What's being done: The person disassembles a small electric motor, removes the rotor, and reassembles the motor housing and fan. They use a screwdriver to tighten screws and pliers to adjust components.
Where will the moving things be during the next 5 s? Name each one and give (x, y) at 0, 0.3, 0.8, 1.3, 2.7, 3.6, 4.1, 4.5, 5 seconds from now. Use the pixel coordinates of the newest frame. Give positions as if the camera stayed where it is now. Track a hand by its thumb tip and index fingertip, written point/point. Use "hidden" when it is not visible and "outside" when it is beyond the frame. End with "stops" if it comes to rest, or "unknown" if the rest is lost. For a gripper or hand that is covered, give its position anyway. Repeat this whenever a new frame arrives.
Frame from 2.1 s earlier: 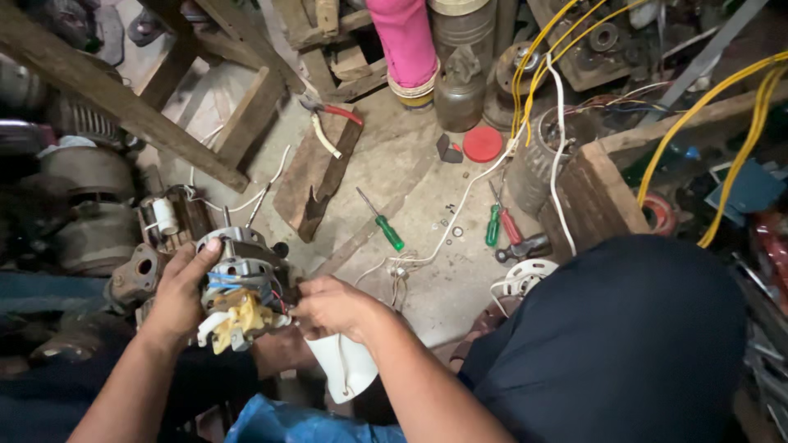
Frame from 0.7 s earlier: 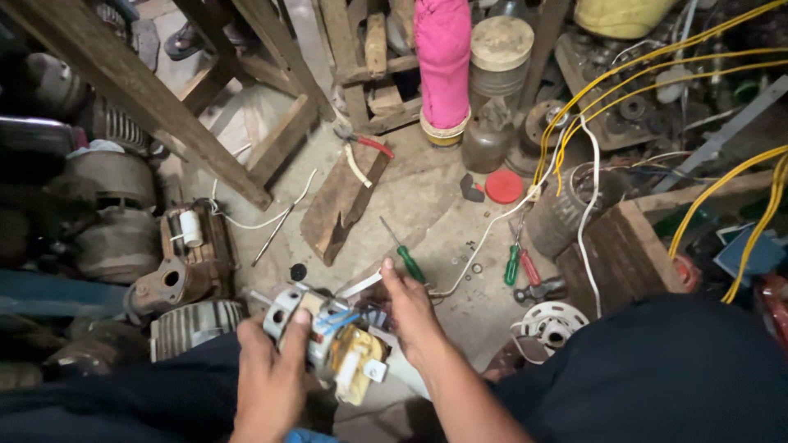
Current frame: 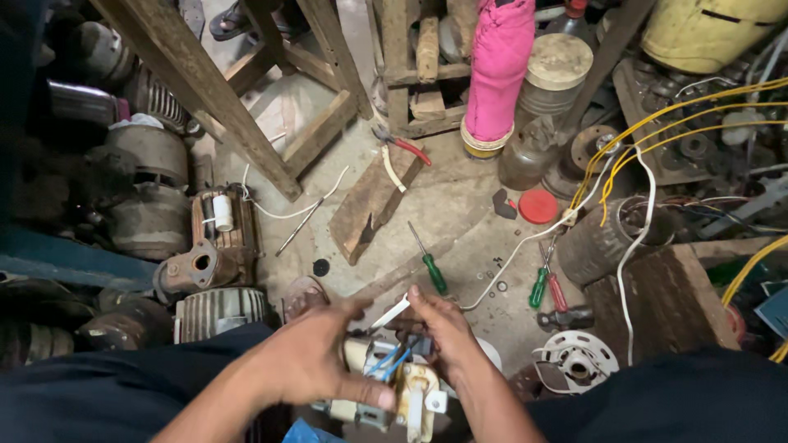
small electric fan motor with attached white base: (382, 381) (384, 380) hidden hidden hidden (374, 372) (331, 381) (321, 352) (269, 337)
left hand: (384, 411)/(362, 307) (377, 407)/(392, 316) (364, 295)/(385, 286) (382, 304)/(380, 298) (417, 370)/(414, 356) (403, 346)/(406, 339) (395, 347)/(388, 334) stops
right hand: (411, 288)/(400, 307) (407, 283)/(401, 297) (376, 176)/(404, 152) (392, 165)/(397, 153) (516, 325)/(522, 321) (515, 341)/(527, 337) (539, 344)/(522, 334) (525, 345)/(512, 333) (501, 336)/(500, 323)

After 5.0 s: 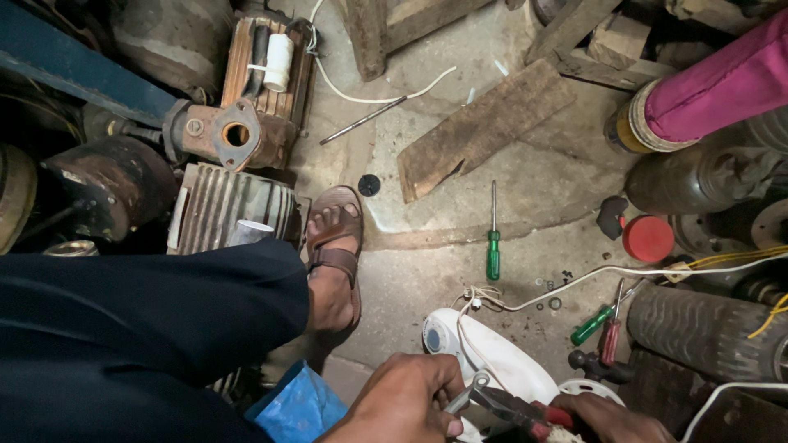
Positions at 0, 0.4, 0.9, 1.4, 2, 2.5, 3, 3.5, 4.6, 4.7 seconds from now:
left hand: (454, 429)/(449, 401) (453, 413)/(451, 386) (441, 403)/(442, 364) (411, 379)/(414, 327) (390, 407)/(404, 344) outside (413, 403)/(383, 308) (389, 394)/(391, 329) (417, 382)/(412, 314) (406, 384)/(408, 311)
right hand: (557, 431)/(555, 403) (553, 431)/(557, 405) (550, 412)/(545, 390) (534, 235)/(533, 186) (530, 326)/(515, 324) (489, 404)/(472, 377) (462, 390)/(452, 363) (460, 376)/(452, 356) (472, 353)/(464, 328) (464, 371)/(460, 336)

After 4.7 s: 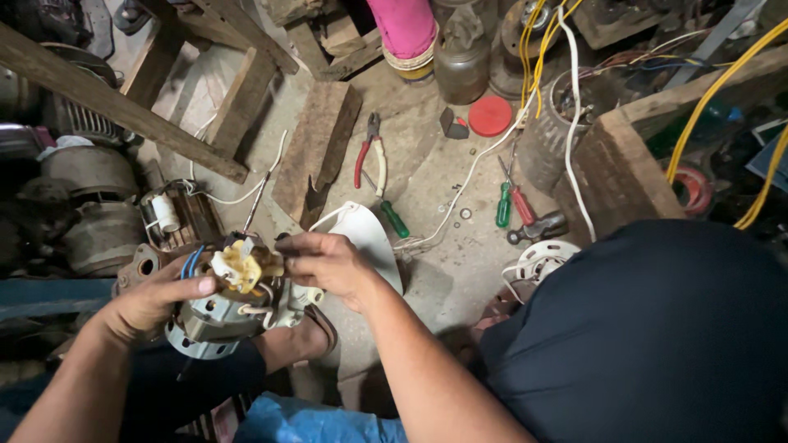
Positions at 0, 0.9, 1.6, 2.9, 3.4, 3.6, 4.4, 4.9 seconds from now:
left hand: (212, 281)/(241, 260) (197, 265)/(221, 255) (214, 267)/(243, 256) (204, 254)/(232, 248) (210, 240)/(221, 236) (215, 239)/(214, 238) (219, 232)/(211, 256) (242, 259)/(237, 260)
right hand: (291, 264)/(278, 249) (279, 259)/(274, 241) (282, 256)/(275, 240) (280, 284)/(275, 264) (290, 266)/(285, 251) (293, 256)/(290, 241) (290, 243)/(281, 229) (290, 243)/(280, 232)

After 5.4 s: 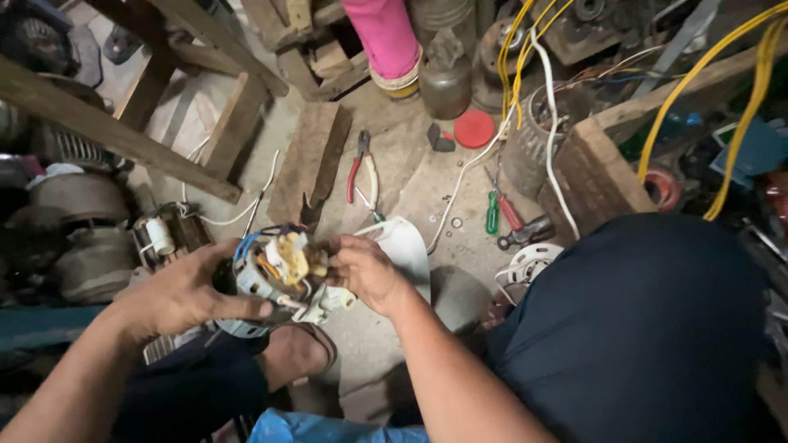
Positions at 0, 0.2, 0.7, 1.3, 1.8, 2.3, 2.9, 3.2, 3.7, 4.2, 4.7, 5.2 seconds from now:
left hand: (270, 309)/(263, 258) (262, 335)/(275, 241) (248, 290)/(242, 224) (263, 257)/(264, 229) (226, 223)/(260, 189) (217, 218)/(256, 182) (213, 249)/(256, 216) (217, 254)/(263, 223) (226, 248)/(269, 224) (226, 243)/(239, 219) (226, 242)/(234, 217) (216, 242)/(239, 219)
right hand: (335, 257)/(320, 249) (340, 266)/(330, 267) (350, 283)/(339, 279) (347, 292)/(341, 285) (346, 268)/(345, 254) (348, 231)/(349, 212) (330, 269)/(332, 255) (318, 269)/(316, 258) (311, 278)/(317, 251) (315, 255)/(318, 237) stops

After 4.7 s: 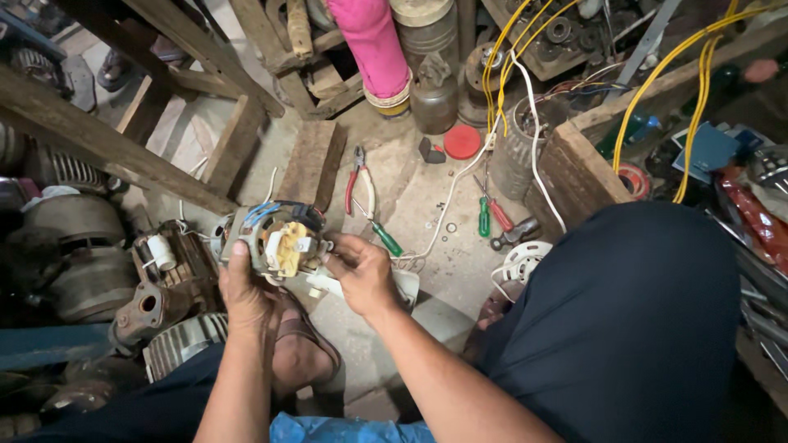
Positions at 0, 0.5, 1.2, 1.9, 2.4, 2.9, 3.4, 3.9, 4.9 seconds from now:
left hand: (241, 245)/(246, 221) (230, 245)/(250, 225) (227, 249)/(251, 222) (208, 249)/(258, 237) (217, 253)/(254, 240) (211, 255)/(243, 251) (220, 242)/(265, 243) (264, 265)/(291, 268) (312, 304)/(323, 296)
right hand: (322, 258)/(324, 239) (321, 259)/(321, 240) (326, 269)/(324, 244) (334, 281)/(332, 283) (320, 293)/(318, 291) (352, 272)/(346, 267) (338, 240)/(327, 233) (325, 220)/(316, 198) (319, 257)/(291, 245)

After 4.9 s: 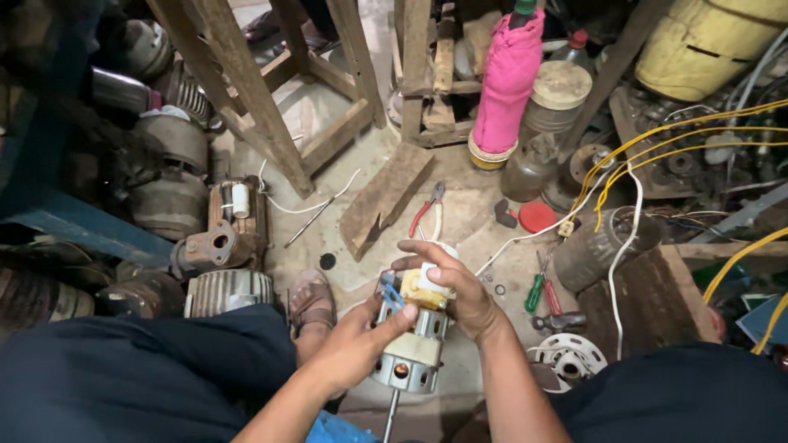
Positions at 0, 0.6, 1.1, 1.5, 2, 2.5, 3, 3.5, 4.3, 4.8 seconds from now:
left hand: (410, 310)/(405, 304) (371, 290)/(385, 306) (310, 262)/(336, 275) (309, 250)/(337, 264) (316, 255)/(338, 271) (337, 278)/(349, 275) unknown
right hand: (436, 272)/(400, 249) (394, 255)/(377, 238) (412, 275)/(403, 283) (396, 282)/(381, 291) (418, 286)/(408, 299) (432, 272)/(436, 266) unknown

